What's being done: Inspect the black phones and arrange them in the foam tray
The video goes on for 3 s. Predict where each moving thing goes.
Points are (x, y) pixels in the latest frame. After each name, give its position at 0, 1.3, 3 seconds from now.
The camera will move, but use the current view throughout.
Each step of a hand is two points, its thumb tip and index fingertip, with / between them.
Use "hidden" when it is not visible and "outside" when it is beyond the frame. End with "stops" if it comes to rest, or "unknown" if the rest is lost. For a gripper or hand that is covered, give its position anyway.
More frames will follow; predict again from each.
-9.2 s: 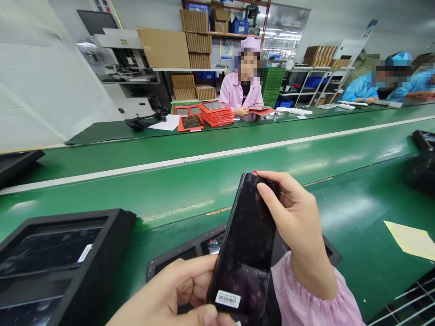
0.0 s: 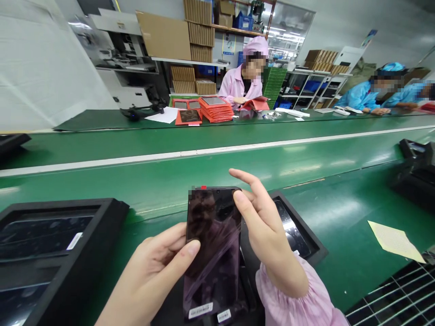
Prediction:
black phone: (213, 254) (167, 239) (186, 273)
left hand: (210, 237)/(212, 226) (155, 224)/(162, 231) (116, 290)/(152, 273)
right hand: (229, 190)/(223, 171) (146, 260)/(170, 241) (205, 260)/(207, 226)

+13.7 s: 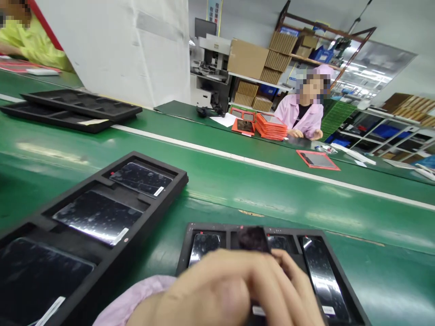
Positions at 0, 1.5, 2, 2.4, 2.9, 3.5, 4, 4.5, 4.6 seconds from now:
black phone: (253, 246) (290, 235) (255, 210) (250, 200) (306, 253) (309, 253) (298, 247) stops
left hand: (241, 249)/(248, 309) (273, 245)/(259, 267) (244, 197)/(250, 193) (245, 208)/(252, 195) (259, 294)/(294, 250) (264, 283)/(293, 243) (266, 290)/(302, 246) (288, 284)/(308, 242) (290, 286)/(306, 239)

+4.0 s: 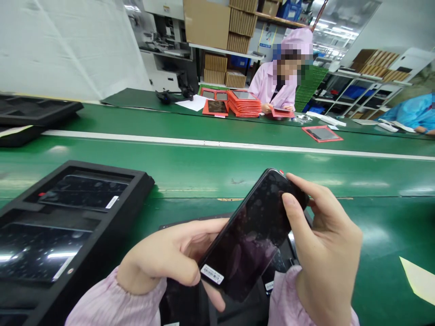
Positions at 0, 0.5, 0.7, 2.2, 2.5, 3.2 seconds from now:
black phone: (253, 235) (256, 236) (254, 236) (188, 163) (194, 164) (238, 192)
left hand: (209, 301)/(257, 234) (228, 292)/(262, 228) (229, 295)/(261, 225) (199, 229)/(191, 182) (200, 246)/(198, 187) (220, 271)/(236, 199)

